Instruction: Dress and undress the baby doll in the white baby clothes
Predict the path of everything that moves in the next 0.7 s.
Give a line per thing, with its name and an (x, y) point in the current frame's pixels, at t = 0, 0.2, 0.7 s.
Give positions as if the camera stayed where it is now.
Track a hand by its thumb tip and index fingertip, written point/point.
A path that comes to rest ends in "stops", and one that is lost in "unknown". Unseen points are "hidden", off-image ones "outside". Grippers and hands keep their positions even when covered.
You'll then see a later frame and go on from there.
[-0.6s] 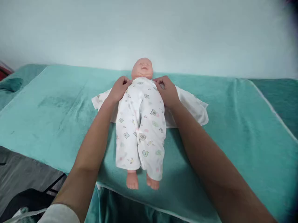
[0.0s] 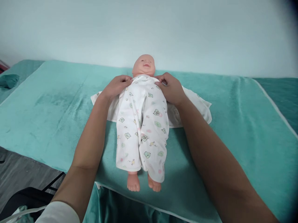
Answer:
left hand: (133, 82)/(130, 87) (129, 79)/(126, 82) (124, 88)/(127, 86)
right hand: (155, 83)/(160, 85) (156, 81)/(160, 82) (159, 88)/(152, 85)

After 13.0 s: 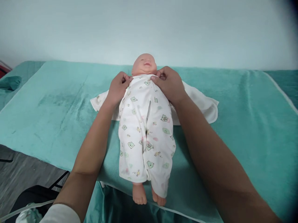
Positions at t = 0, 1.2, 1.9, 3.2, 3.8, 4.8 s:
white patterned baby pants: (146, 127) (143, 191) (150, 169) (150, 148) stops
white patterned baby shirt: (196, 102) (196, 102) (196, 102) (192, 107) (195, 107) (194, 109)
left hand: (134, 78)/(128, 83) (119, 185)/(120, 183) (144, 195)/(154, 188) (129, 110)/(129, 99) (132, 119)/(133, 111) (130, 116)/(130, 118)
right hand: (152, 78)/(157, 79) (140, 194)/(134, 194) (153, 188)/(158, 186) (160, 119)/(156, 116) (164, 121)/(160, 119) (159, 126)/(154, 120)

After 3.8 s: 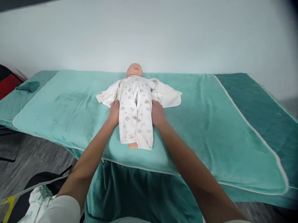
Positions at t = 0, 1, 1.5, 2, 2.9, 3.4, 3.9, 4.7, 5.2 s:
white patterned baby shirt: (162, 94) (161, 94) (161, 94) (160, 95) (159, 94) (158, 96) (137, 91) (139, 98) (140, 99)
left hand: (126, 106)/(127, 102) (125, 105)/(125, 107) (122, 106)/(122, 111) (121, 108)/(120, 113) (113, 109)/(116, 109) (108, 104)/(104, 103) (109, 105)/(103, 101) (112, 104)/(107, 101) (109, 102)/(108, 103)

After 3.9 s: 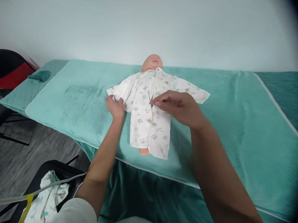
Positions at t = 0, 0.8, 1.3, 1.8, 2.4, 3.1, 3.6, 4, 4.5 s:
white patterned baby shirt: (160, 87) (157, 96) (159, 97) (157, 99) (149, 93) (149, 94) (152, 94) (151, 95) (154, 94)
left hand: (120, 100)/(114, 95) (124, 99)/(118, 95) (121, 96)/(119, 98) (121, 96)/(119, 97) (147, 96)/(148, 93) (134, 107)/(136, 108) (139, 79)/(140, 84) (150, 68)/(153, 71) (154, 70)/(154, 71)
right hand: (157, 99)/(160, 103) (147, 83)/(146, 76) (134, 79)/(141, 74) unknown

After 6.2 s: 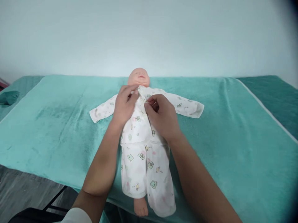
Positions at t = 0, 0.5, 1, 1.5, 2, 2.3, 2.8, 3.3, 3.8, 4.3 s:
left hand: (137, 92)/(141, 90) (135, 93)/(137, 95) (142, 102)/(141, 103) (142, 98)/(140, 102) (144, 103)/(141, 104) (142, 100)/(141, 103) (144, 99)/(141, 106) (140, 102)/(138, 102) (144, 119)/(143, 119) (143, 117)/(140, 117)
right hand: (147, 105)/(148, 105) (143, 107)/(146, 103) (144, 107)/(147, 106) (150, 100)/(151, 103) (148, 103)/(149, 103) (147, 103)/(148, 104) (146, 105)/(144, 105) (144, 107)/(148, 104) (147, 123)/(151, 121) (150, 115)/(153, 119)

